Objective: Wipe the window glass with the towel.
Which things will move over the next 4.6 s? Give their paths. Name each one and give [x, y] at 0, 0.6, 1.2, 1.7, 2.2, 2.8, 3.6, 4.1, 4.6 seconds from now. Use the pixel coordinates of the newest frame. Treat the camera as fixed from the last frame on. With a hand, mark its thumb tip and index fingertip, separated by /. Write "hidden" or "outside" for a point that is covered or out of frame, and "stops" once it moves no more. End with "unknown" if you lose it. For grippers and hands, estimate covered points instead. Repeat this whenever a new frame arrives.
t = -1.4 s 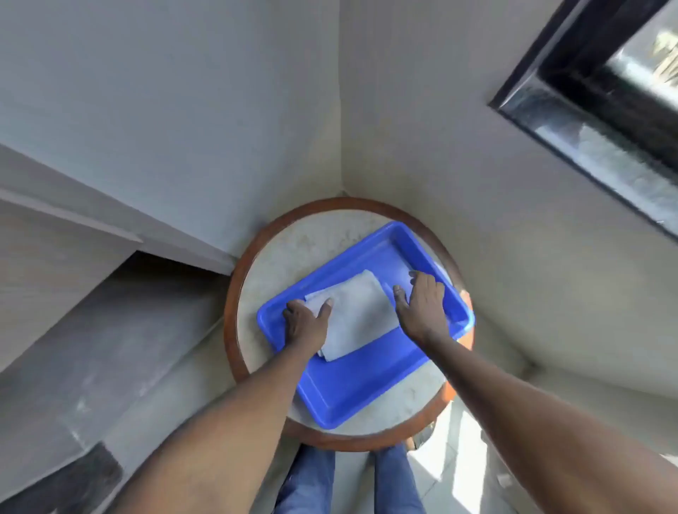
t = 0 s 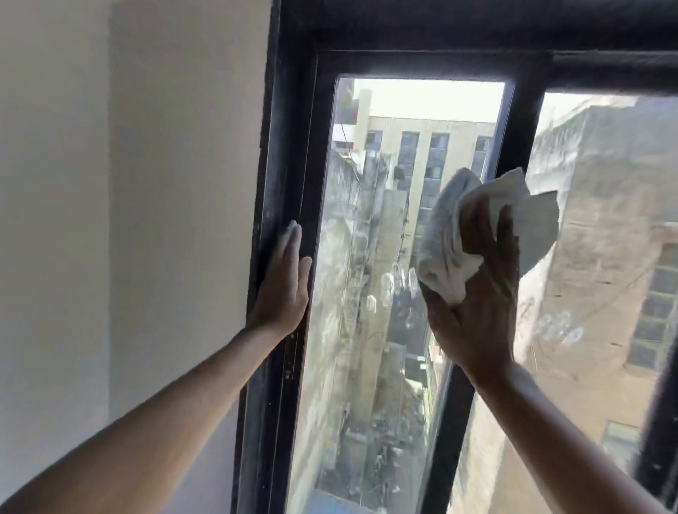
white towel: [485, 231] [381, 288] [472, 202] [379, 349] [393, 343] [484, 175] [592, 320] [602, 285] [568, 301]
left hand: [304, 259]/[297, 228] [300, 268]/[303, 233] [308, 267]/[304, 231] [308, 269]/[304, 232] [313, 270]/[303, 230] [310, 271]/[302, 233] [458, 321]/[464, 238] [474, 325]/[486, 247] [477, 322]/[487, 244]
right hand: [418, 265]/[461, 215] [359, 325]/[350, 285] [441, 253]/[438, 211] [407, 348]/[374, 322] [421, 343]/[403, 327] [477, 236]/[474, 185] [567, 359]/[571, 310] [576, 325]/[588, 279] [557, 325]/[547, 265]

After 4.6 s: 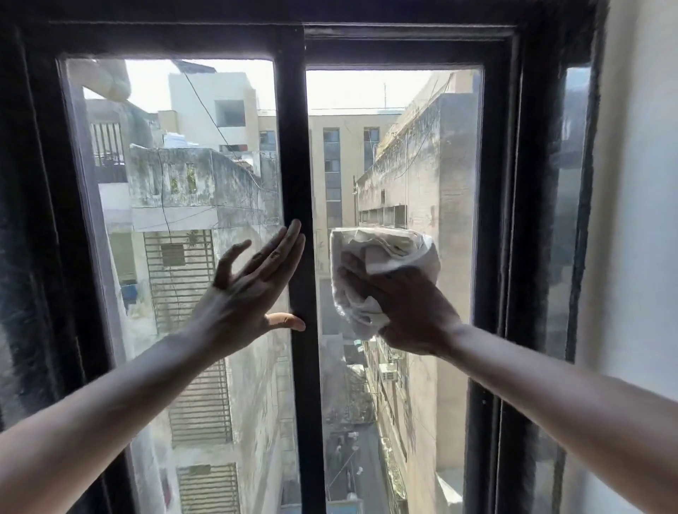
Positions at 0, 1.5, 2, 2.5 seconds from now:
white towel: [381, 276] [376, 350] [416, 297] [389, 242]
right hand: [380, 301]/[355, 245] [374, 368]/[347, 328] [401, 331]/[386, 287] [360, 301]/[354, 249]

